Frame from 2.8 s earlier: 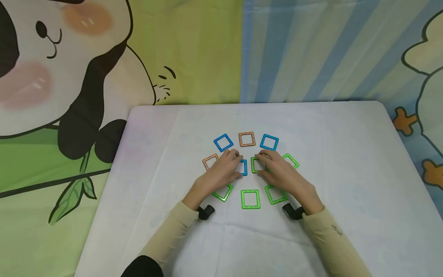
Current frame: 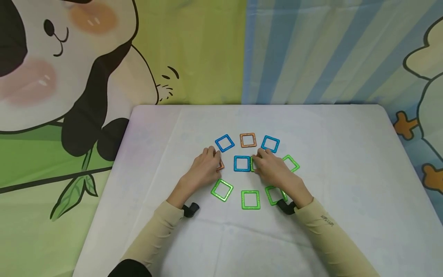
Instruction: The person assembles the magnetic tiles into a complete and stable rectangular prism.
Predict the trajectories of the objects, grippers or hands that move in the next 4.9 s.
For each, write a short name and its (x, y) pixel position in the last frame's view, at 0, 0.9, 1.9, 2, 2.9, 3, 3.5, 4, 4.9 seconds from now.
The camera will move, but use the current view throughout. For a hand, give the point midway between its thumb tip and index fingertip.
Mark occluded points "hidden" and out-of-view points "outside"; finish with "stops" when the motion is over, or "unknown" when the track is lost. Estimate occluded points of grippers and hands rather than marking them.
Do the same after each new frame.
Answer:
orange square magnetic tile: (217, 163) (221, 161) (230, 160) stops
left hand: (216, 162) (221, 161) (232, 159) (232, 159) (234, 153) stops
right hand: (251, 165) (252, 166) (251, 165) (251, 165) (252, 164) (252, 164) (252, 165) (250, 180) (245, 199)

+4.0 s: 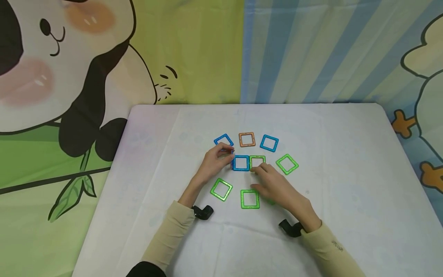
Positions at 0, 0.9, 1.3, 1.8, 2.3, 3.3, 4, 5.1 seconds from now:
green square magnetic tile: (250, 199) (250, 199) (250, 199) (250, 198) (249, 191) (245, 173) (242, 169) (240, 169)
right hand: (249, 180) (244, 199) (242, 200) (243, 191) (243, 186) (240, 171) (236, 168) (244, 167)

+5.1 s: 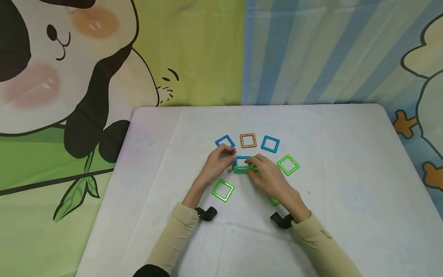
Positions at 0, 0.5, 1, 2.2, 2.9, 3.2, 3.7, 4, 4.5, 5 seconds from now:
green square magnetic tile: (277, 195) (277, 195) (277, 195) (276, 192) (273, 184) (271, 180) (267, 176) (265, 175) (263, 171) (260, 170)
right hand: (245, 168) (259, 175) (267, 183) (271, 185) (266, 178) (265, 177) (262, 174) (261, 171) (258, 169) (256, 167)

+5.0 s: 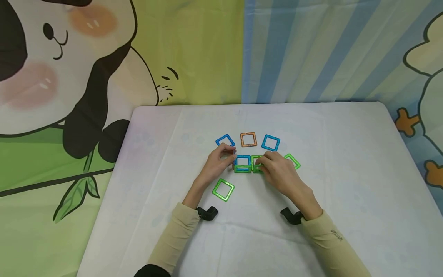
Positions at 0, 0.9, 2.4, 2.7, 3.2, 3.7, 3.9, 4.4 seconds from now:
right hand: (257, 167) (254, 167) (287, 162) (288, 164) (287, 165) (283, 163) stops

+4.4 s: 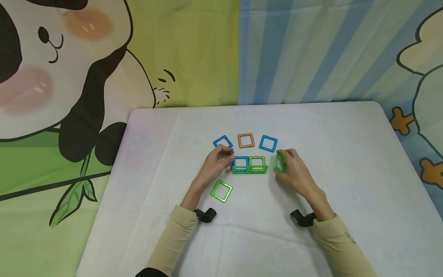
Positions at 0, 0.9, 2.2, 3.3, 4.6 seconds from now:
green square magnetic tile: (257, 164) (257, 164) (257, 164) (257, 164) (250, 176)
orange square magnetic tile: (232, 161) (232, 161) (232, 160) (231, 160) (236, 153)
green square magnetic tile: (258, 169) (258, 169) (258, 169) (258, 169) (244, 181)
green square magnetic tile: (280, 162) (272, 161) (267, 162) (267, 161) (257, 182)
right hand: (278, 162) (272, 160) (267, 161) (265, 162) (258, 185)

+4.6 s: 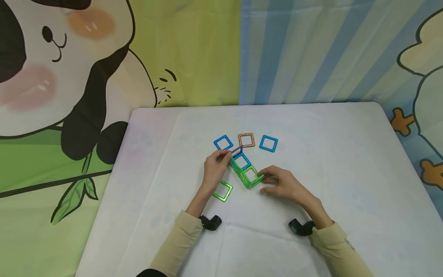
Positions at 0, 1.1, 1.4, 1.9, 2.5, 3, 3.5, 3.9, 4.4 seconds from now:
green square magnetic tile: (251, 175) (241, 178) stops
green square magnetic tile: (244, 181) (233, 180) stops
green square magnetic tile: (257, 182) (242, 187) stops
right hand: (258, 184) (254, 179) (260, 163) (261, 153) (262, 145) (262, 144) (263, 143) (263, 144) (262, 150)

